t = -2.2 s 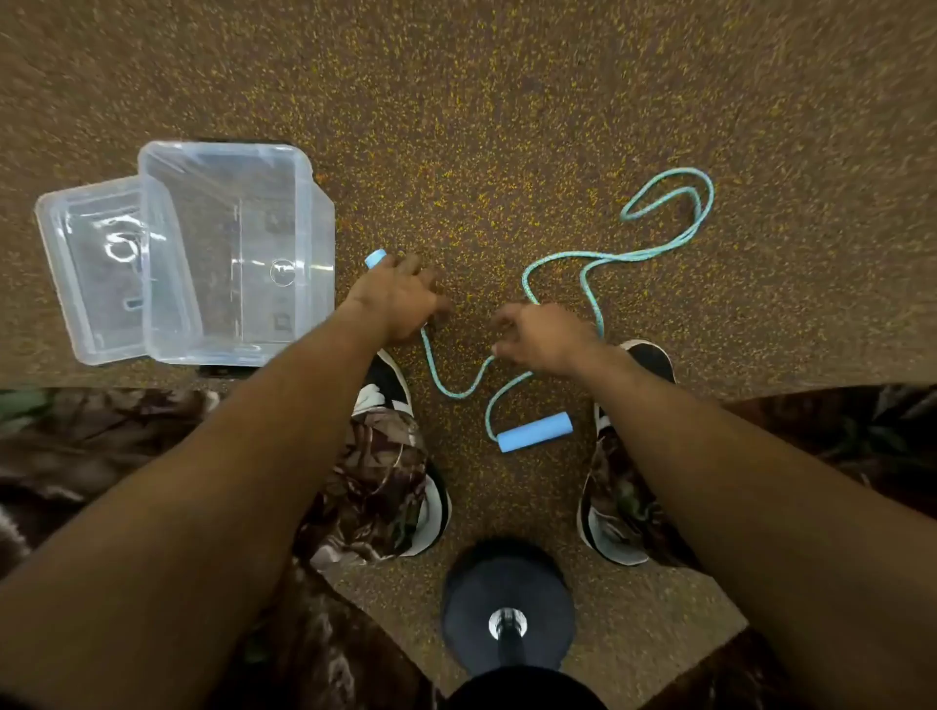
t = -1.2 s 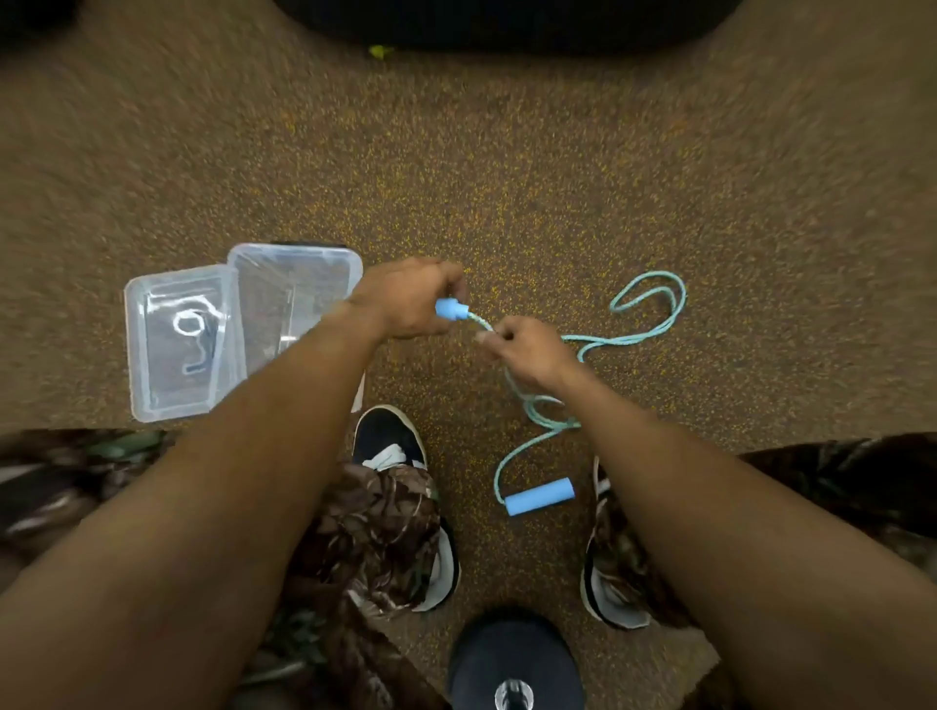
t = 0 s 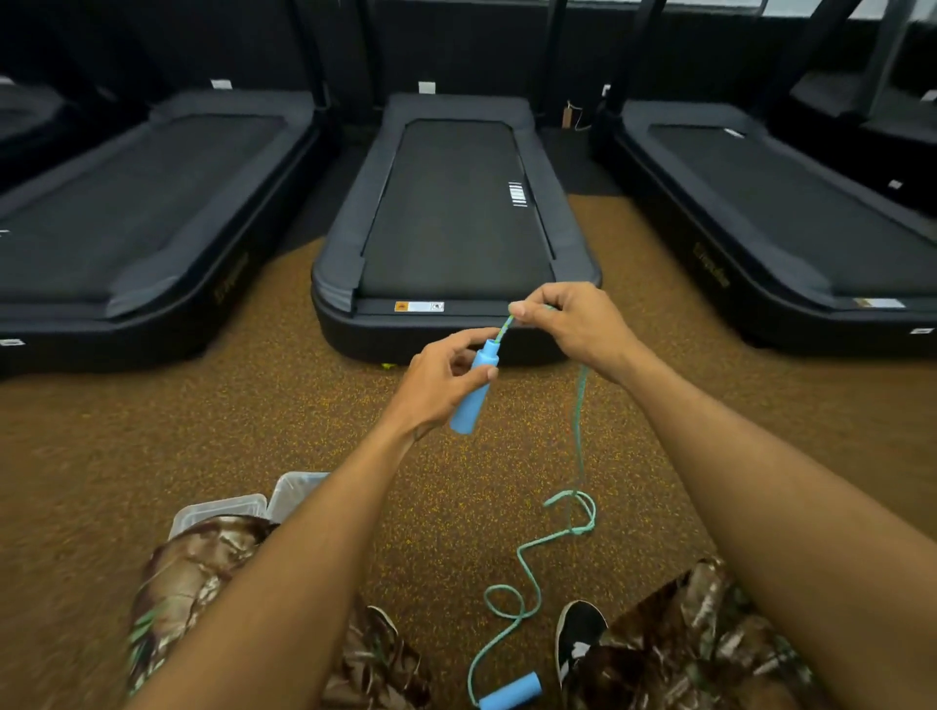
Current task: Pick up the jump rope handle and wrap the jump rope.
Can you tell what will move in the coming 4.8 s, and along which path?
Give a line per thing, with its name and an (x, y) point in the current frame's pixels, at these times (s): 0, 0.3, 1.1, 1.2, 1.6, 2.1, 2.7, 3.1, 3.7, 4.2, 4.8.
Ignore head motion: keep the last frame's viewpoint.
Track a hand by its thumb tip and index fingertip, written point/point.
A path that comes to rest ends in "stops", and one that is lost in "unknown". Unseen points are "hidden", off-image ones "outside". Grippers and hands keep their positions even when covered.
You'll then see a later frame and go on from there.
green jump rope with blue handles: (578, 461) (572, 465) (504, 278) (487, 274) (524, 287) (489, 265) (477, 298) (465, 327) (466, 335) (473, 345) (454, 323)
left hand: (496, 373)/(498, 334) (497, 365)/(508, 354) (522, 202)/(554, 208) (513, 198)/(549, 211) (527, 192)/(558, 204) (478, 154)/(517, 151) (498, 205)/(522, 217) (505, 262)/(520, 284) (500, 264)/(521, 296) (494, 281)/(519, 300) (460, 252)/(490, 277)
right hand: (512, 305)/(517, 318) (508, 297)/(515, 315) (581, 160)/(590, 195) (576, 179)/(565, 193) (539, 190)/(525, 201) (548, 209)/(533, 228) (499, 305)/(500, 330) (497, 300)/(521, 294) (495, 247)/(510, 271) (497, 265)/(494, 266) (508, 280)/(519, 302)

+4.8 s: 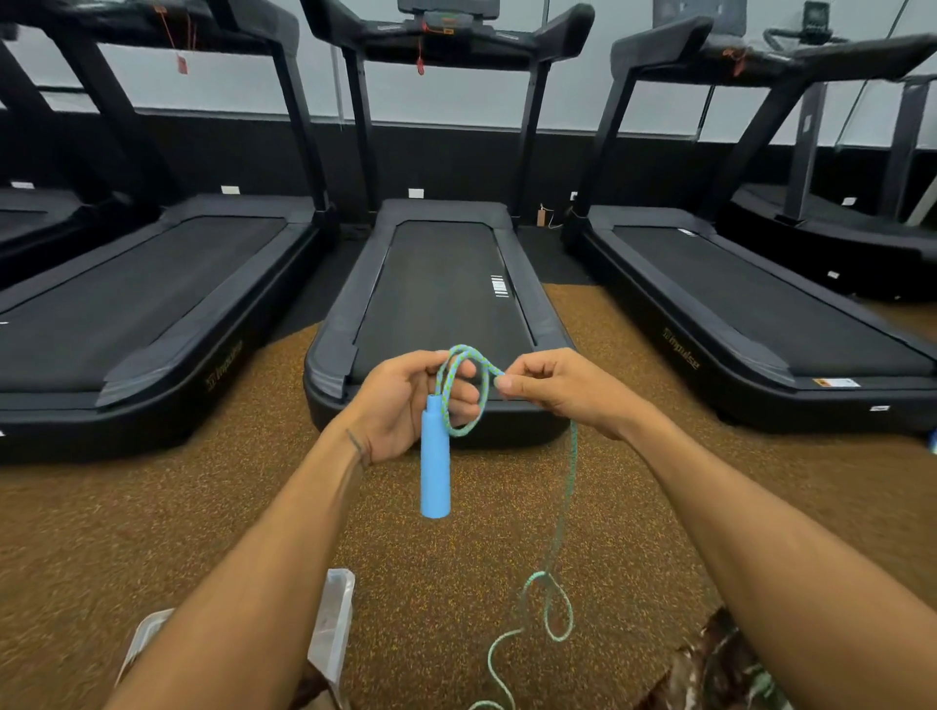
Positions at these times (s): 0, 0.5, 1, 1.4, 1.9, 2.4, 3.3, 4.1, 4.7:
green jump rope with blue handles: (447, 417) (448, 448) (469, 418) (441, 363) (459, 401) (463, 423) (455, 417) (465, 386) (453, 365)
left hand: (452, 356)/(479, 379) (478, 367)/(512, 401) (486, 352)/(520, 356) (427, 284)/(459, 282) (468, 330)/(491, 327) (500, 375)/(505, 405) (479, 368)/(518, 367) (466, 323)/(498, 307) (441, 294)/(464, 277)
right hand: (495, 380)/(505, 399) (493, 369)/(480, 385) (493, 348)/(484, 384) (504, 400)/(494, 419) (466, 426)/(481, 429) (486, 395)/(477, 359) (511, 348)/(511, 373) (498, 376)/(482, 388) (472, 411)/(461, 426)

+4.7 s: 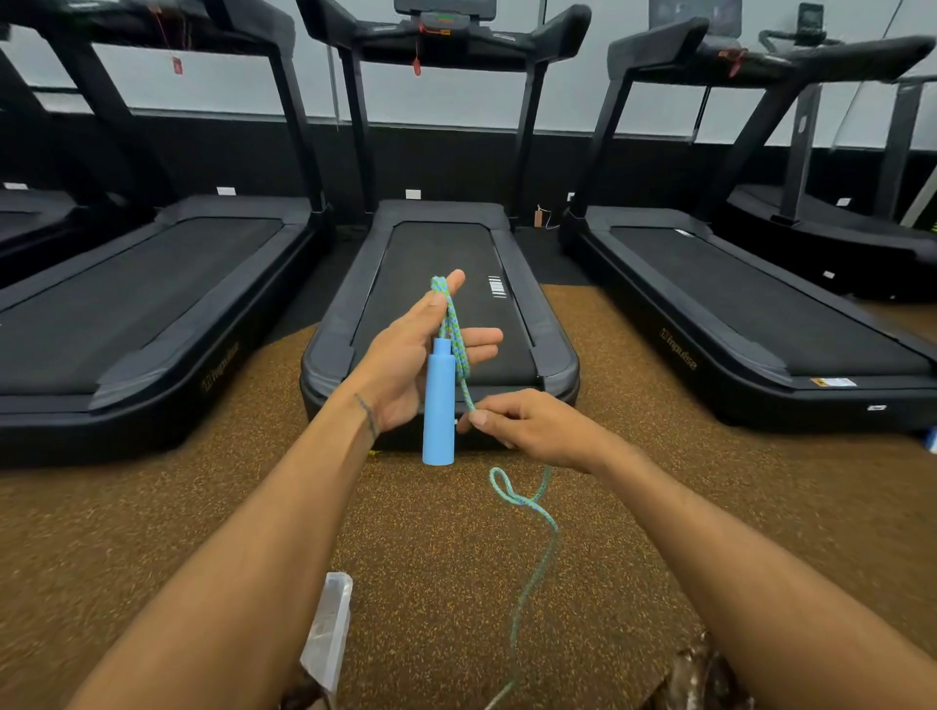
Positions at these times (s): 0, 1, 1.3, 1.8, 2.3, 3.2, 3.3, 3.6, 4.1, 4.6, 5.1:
green jump rope with blue handles: (451, 366) (474, 427) (473, 426) (471, 415) (458, 388) (430, 353) (429, 356) (434, 359) (450, 402) (461, 421) (479, 429)
left hand: (439, 294)/(462, 277) (493, 368)/(512, 387) (498, 370)/(523, 385) (497, 363)/(521, 384) (469, 331)/(504, 336) (419, 290)/(454, 279) (418, 290)/(451, 280) (423, 300)/(454, 291) (463, 348)/(488, 343) (487, 361)/(502, 398) (511, 387)/(545, 396)
right hand: (471, 413)/(459, 427) (498, 357)/(489, 348) (494, 346)/(490, 383) (500, 340)/(492, 355) (504, 349)/(483, 360) (517, 388)/(506, 424) (526, 391)/(516, 420) (477, 454)/(470, 469) (457, 418)/(462, 422) (480, 384)/(470, 355) (500, 347)/(512, 375)

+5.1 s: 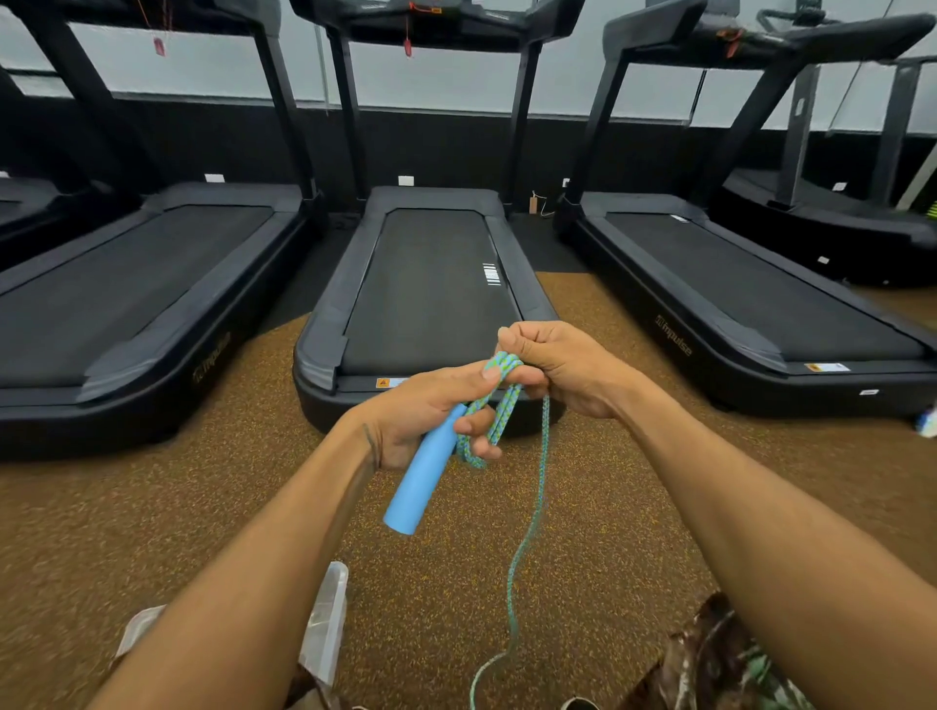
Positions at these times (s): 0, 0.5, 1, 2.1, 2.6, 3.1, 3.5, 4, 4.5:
green jump rope with blue handles: (471, 417) (467, 411) (457, 381) (432, 378) (453, 399) (458, 399) (459, 398) (461, 379) (445, 350)
left hand: (503, 374)/(539, 383) (493, 370)/(529, 372) (462, 314)/(507, 314) (445, 312)/(467, 306) (480, 341)/(501, 357) (479, 336)/(523, 373) (485, 340)/(514, 368) (478, 322)/(508, 322) (439, 285)/(474, 279)
right hand: (492, 333)/(504, 362) (496, 338)/(494, 355) (495, 363)/(484, 381) (476, 394)/(491, 407) (478, 338)/(486, 328) (480, 314)/(495, 361) (487, 310)/(480, 344) (496, 301)/(471, 328) (485, 395)/(474, 415)

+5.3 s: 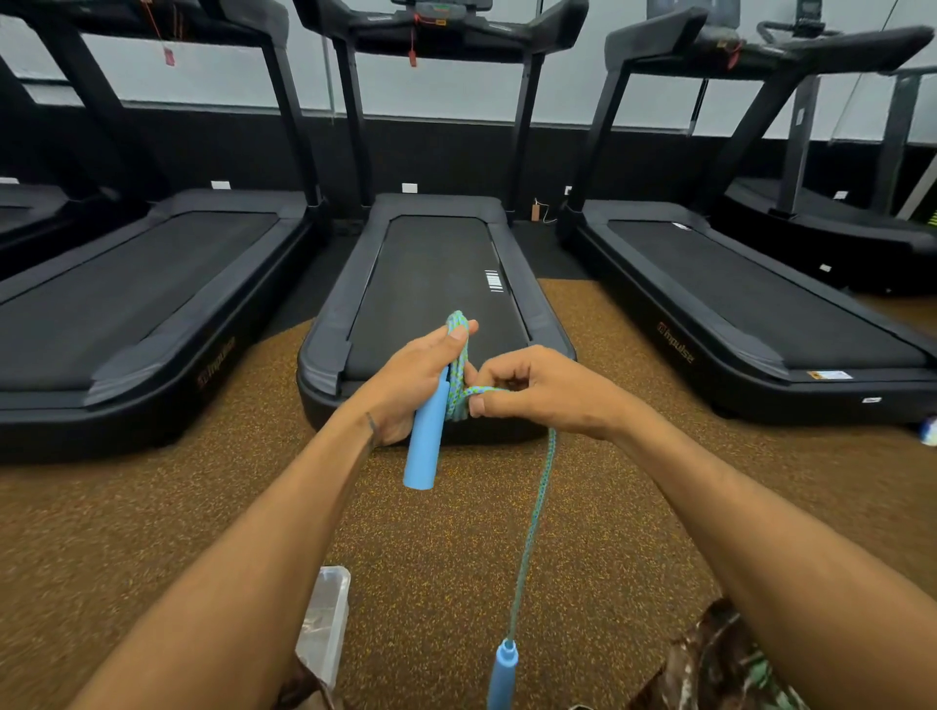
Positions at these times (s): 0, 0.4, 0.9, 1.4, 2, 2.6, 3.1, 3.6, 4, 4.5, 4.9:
green jump rope with blue handles: (454, 392) (462, 407) (464, 418) (471, 413) (469, 387) (460, 362) (445, 377) (456, 405) (466, 428) (470, 407) (473, 384)
left hand: (465, 327)/(481, 323) (481, 330)/(495, 391) (503, 395)/(524, 387) (501, 391)/(532, 384) (493, 357)/(525, 341) (464, 282)/(484, 282) (461, 311)/(465, 302) (488, 340)/(487, 396) (503, 369)/(522, 429) (481, 423)/(480, 414) (473, 395)/(480, 371)
right hand: (469, 406)/(484, 412) (476, 376)/(481, 350) (486, 363)/(483, 357) (496, 351)/(491, 354) (520, 341)/(512, 364) (485, 403)/(463, 408) (461, 445)/(449, 443) (466, 404)/(485, 352) (478, 404)/(469, 395) (494, 381)/(482, 374) (492, 376)/(495, 368)

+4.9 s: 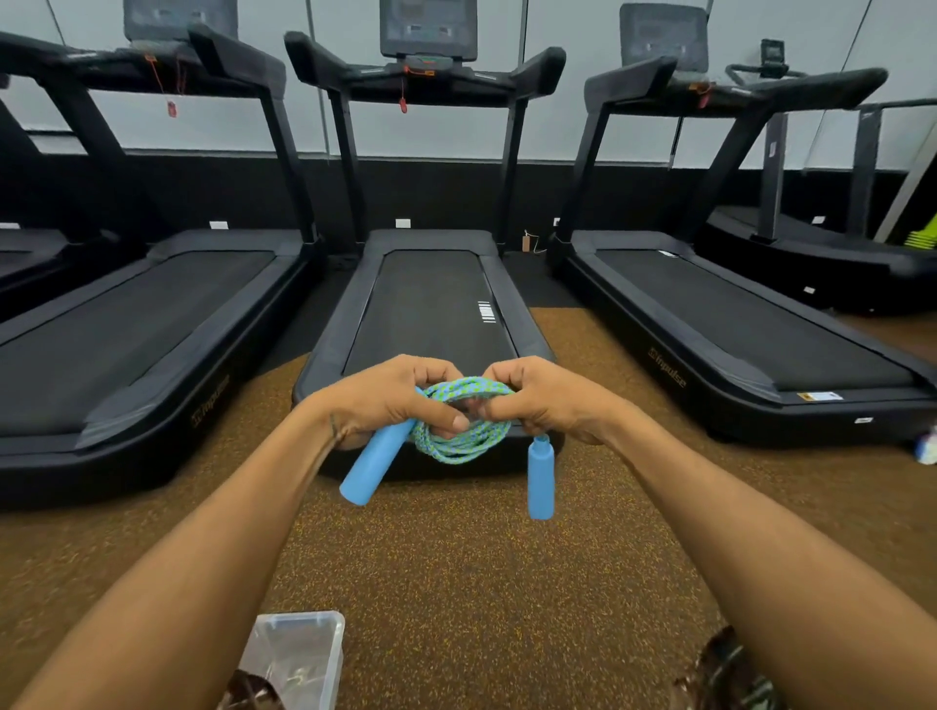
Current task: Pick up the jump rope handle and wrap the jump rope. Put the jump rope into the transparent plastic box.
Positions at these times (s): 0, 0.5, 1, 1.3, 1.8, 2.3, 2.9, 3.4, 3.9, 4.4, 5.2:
green jump rope with blue handles: (461, 423) (466, 407) (435, 391) (400, 386) (335, 430) (270, 491) (253, 587) (267, 645) (258, 661) (257, 674) (283, 706)
left hand: (461, 434)/(467, 410) (448, 428)/(461, 385) (426, 410)/(430, 398) (398, 394)/(399, 379) (338, 430)/(337, 420) (266, 493)/(260, 487) (256, 590)/(261, 573) (265, 651)/(269, 628) (257, 671)/(267, 638) (255, 674)/(266, 649) outside/(276, 709)
right hand: (480, 414)/(483, 407) (490, 384)/(485, 355) (461, 332)/(448, 329) (421, 321)/(404, 316) (349, 362)/(329, 356) (278, 433)/(261, 433) (259, 525)/(245, 525) (265, 593)/(260, 594) (263, 614)/(255, 611) (264, 619)/(257, 617) (287, 663)/(272, 658)

